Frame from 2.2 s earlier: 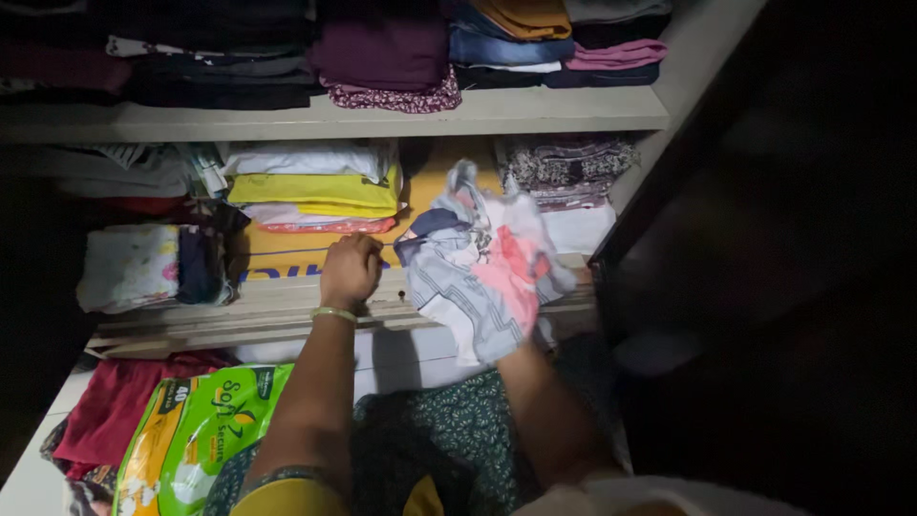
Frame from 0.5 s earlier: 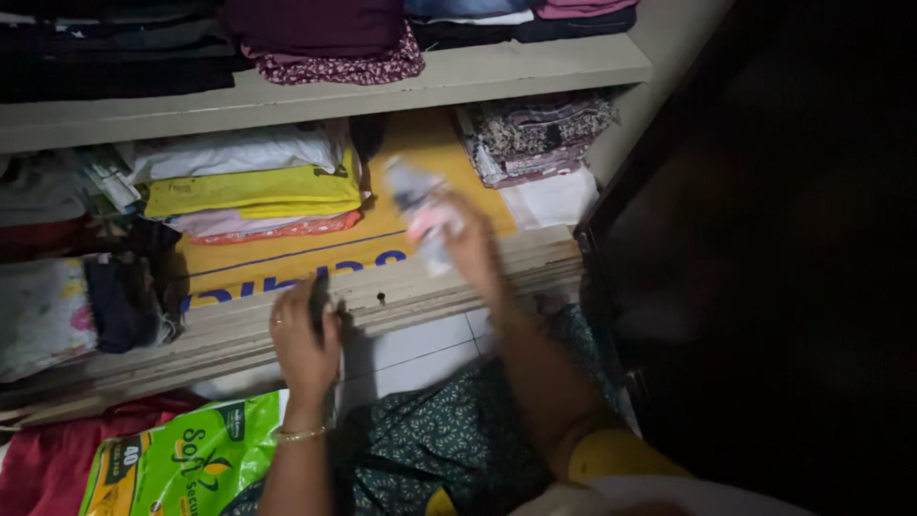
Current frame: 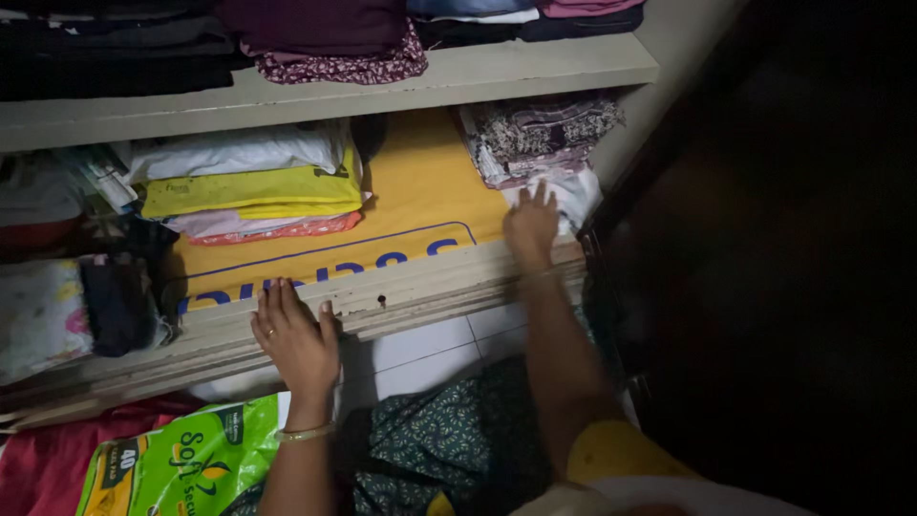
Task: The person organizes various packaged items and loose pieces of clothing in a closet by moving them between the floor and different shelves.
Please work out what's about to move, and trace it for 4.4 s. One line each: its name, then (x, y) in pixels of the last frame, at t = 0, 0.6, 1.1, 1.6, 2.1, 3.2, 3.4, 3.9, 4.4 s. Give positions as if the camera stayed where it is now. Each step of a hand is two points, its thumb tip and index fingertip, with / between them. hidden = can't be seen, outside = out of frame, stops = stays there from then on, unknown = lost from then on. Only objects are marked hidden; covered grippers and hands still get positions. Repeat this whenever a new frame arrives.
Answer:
grey and pink cleaning cloth: (556, 198) (404, 230) (469, 204) (403, 228) (381, 259) (482, 201) (446, 219) (345, 275) (423, 228)
left hand: (326, 305)/(285, 281) (326, 307)/(282, 283) (328, 311)/(282, 286) (328, 313)/(281, 289) outside (282, 335)/(217, 325) (296, 327)/(218, 324) (289, 332)/(208, 328) (296, 329)/(212, 331)
right hand: (517, 207)/(526, 188) (389, 275)/(371, 250) (449, 227)/(453, 207) (403, 257)/(396, 237) (380, 294)/(365, 270) (472, 226)/(482, 210) (433, 246)/(434, 227) (357, 313)/(344, 284) (429, 255)/(418, 240)

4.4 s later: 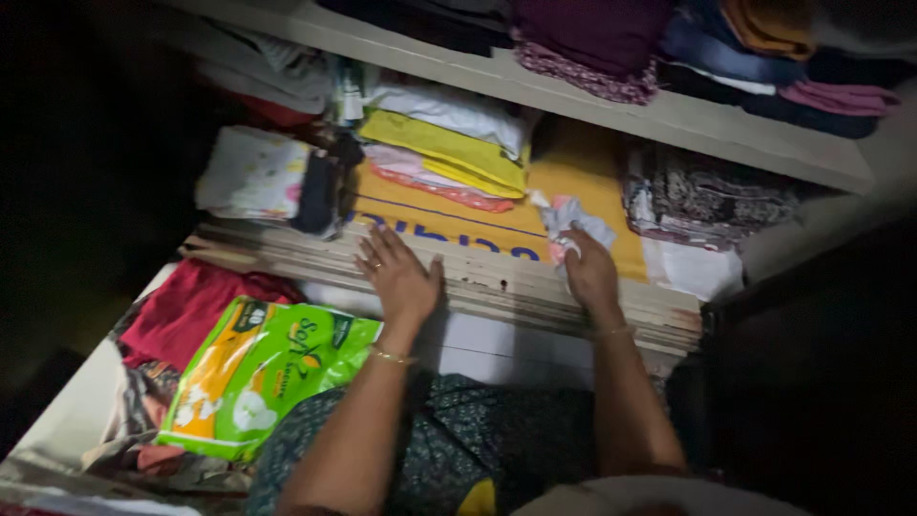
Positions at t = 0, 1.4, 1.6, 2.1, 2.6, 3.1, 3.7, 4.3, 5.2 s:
grey and pink cleaning cloth: (575, 226) (485, 218) (538, 226) (661, 259) (574, 246) (596, 244) (576, 246) (694, 262) (701, 268)
left hand: (438, 258)/(380, 227) (427, 251)/(380, 228) (438, 263)/(385, 229) (438, 260)/(386, 224) (442, 262)/(391, 224) (442, 261)/(396, 225) (443, 262)/(395, 225) (447, 260)/(403, 218) (471, 262)/(452, 224)
right hand: (569, 251)/(564, 235) (477, 241)/(474, 217) (525, 250)/(524, 228) (639, 275)/(648, 258) (547, 272)/(558, 246) (578, 263)/(591, 247) (552, 267)/(556, 246) (671, 265)/(689, 259) (652, 255)/(677, 252)

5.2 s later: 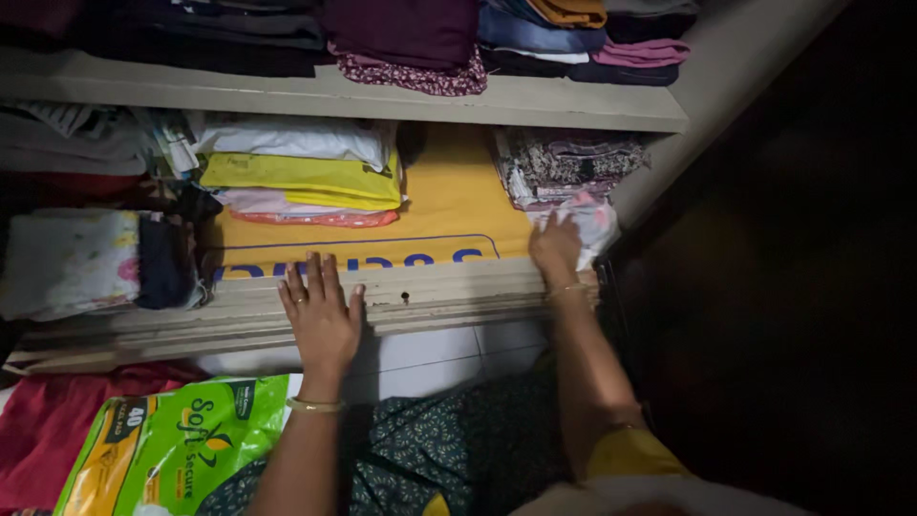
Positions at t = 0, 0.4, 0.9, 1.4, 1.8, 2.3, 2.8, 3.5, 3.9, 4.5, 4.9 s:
grey and pink cleaning cloth: (582, 224) (439, 227) (468, 208) (450, 209) (430, 227) (502, 214) (430, 223) (458, 201) (477, 163) (457, 161) (443, 160)
right hand: (537, 224)/(558, 214) (412, 263)/(411, 236) (453, 226)/(449, 210) (429, 238)/(435, 213) (416, 251)/(414, 230) (460, 233)/(490, 221) (416, 252)/(417, 226) (443, 233)/(446, 208) (456, 180)/(464, 164) (436, 131)/(450, 115) (407, 149)/(412, 130)

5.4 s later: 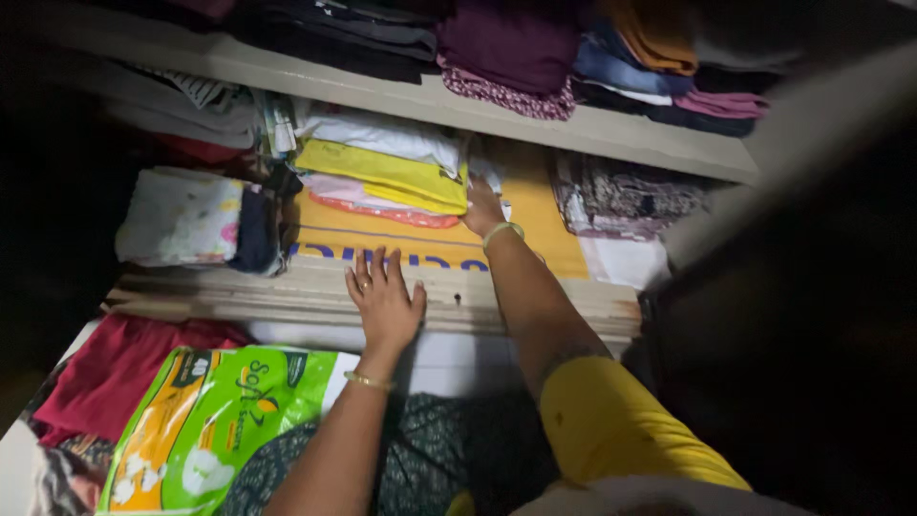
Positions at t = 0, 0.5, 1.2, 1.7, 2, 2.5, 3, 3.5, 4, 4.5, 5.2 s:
grey and pink cleaning cloth: (483, 172) (477, 247) (569, 262) (477, 259) (548, 253) (501, 258) (522, 250) (540, 255) (517, 251) (509, 256) (611, 264)
right hand: (450, 210)/(455, 183) (460, 272)/(457, 254) (539, 268)/(545, 254) (459, 285)/(455, 263) (535, 262)/(539, 248) (476, 275)/(478, 254) (510, 264)/(512, 249) (517, 268)/(518, 254) (553, 248)/(547, 237) (491, 272)/(490, 246) (598, 258)/(604, 252)

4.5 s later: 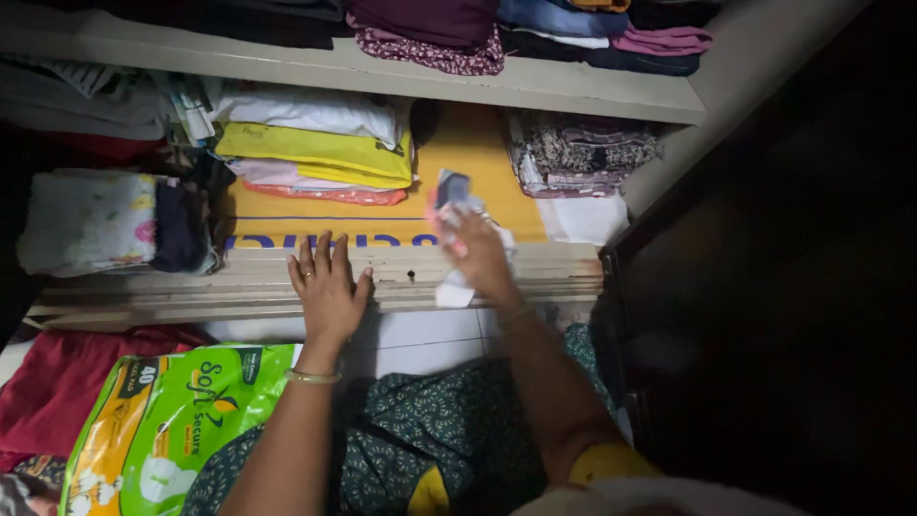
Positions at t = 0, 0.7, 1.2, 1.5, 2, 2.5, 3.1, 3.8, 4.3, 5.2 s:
grey and pink cleaning cloth: (461, 226) (573, 222) (582, 211) (580, 210) (572, 228) (575, 218) (575, 219) (555, 240) (565, 217) (563, 232)
left hand: (368, 271)/(340, 235) (368, 271)/(341, 235) (370, 271)/(342, 235) (371, 271)/(341, 235) (369, 273)/(337, 238) (369, 276)/(343, 239) (370, 274)/(344, 239) (370, 272)/(342, 237) (369, 271)/(343, 236) (417, 297)/(416, 258)
right hand: (444, 245)/(440, 217) (559, 217)/(566, 210) (575, 204)/(586, 196) (570, 204)/(579, 198) (545, 220)/(551, 205) (556, 210)/(572, 203) (569, 216)/(581, 221) (545, 235)/(550, 224) (579, 200)/(585, 192) (538, 235)/(564, 226)

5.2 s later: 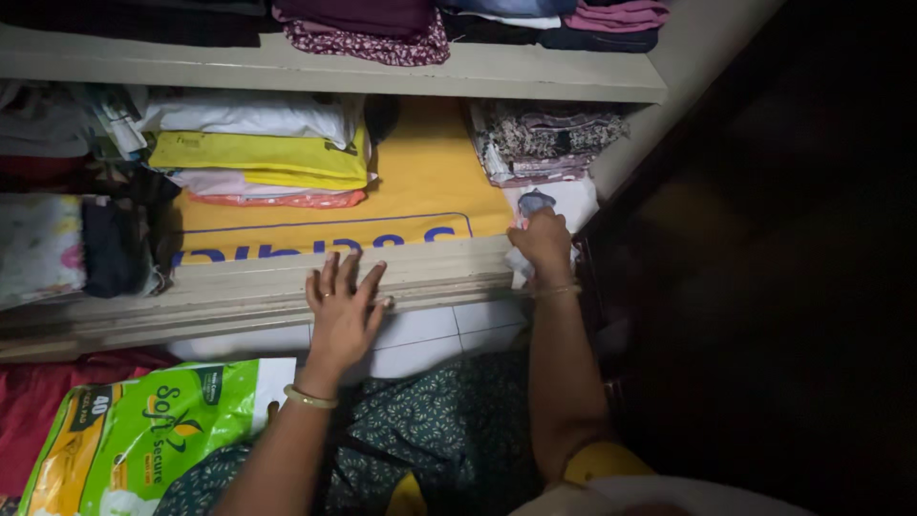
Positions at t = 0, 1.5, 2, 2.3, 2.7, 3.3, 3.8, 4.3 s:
grey and pink cleaning cloth: (536, 226) (541, 217) (545, 219) (529, 223) (503, 229) (465, 238) (452, 242) (469, 236)
yellow shelf liner with blue lettering: (372, 206) (381, 197) (384, 196) (386, 190) (387, 184) (387, 183) (386, 185) (387, 193)
left hand: (386, 304)/(382, 265) (367, 250)/(382, 210) (386, 234)/(371, 197) (389, 232)/(373, 195) (392, 230)/(375, 193) (390, 230)/(374, 192) stops
right hand: (511, 231)/(537, 220) (538, 208)/(554, 192) (536, 208)/(544, 195) (518, 203)/(528, 199) (491, 202)/(498, 193) (454, 217)/(452, 205) (438, 228)/(432, 218) (482, 229)/(470, 216)

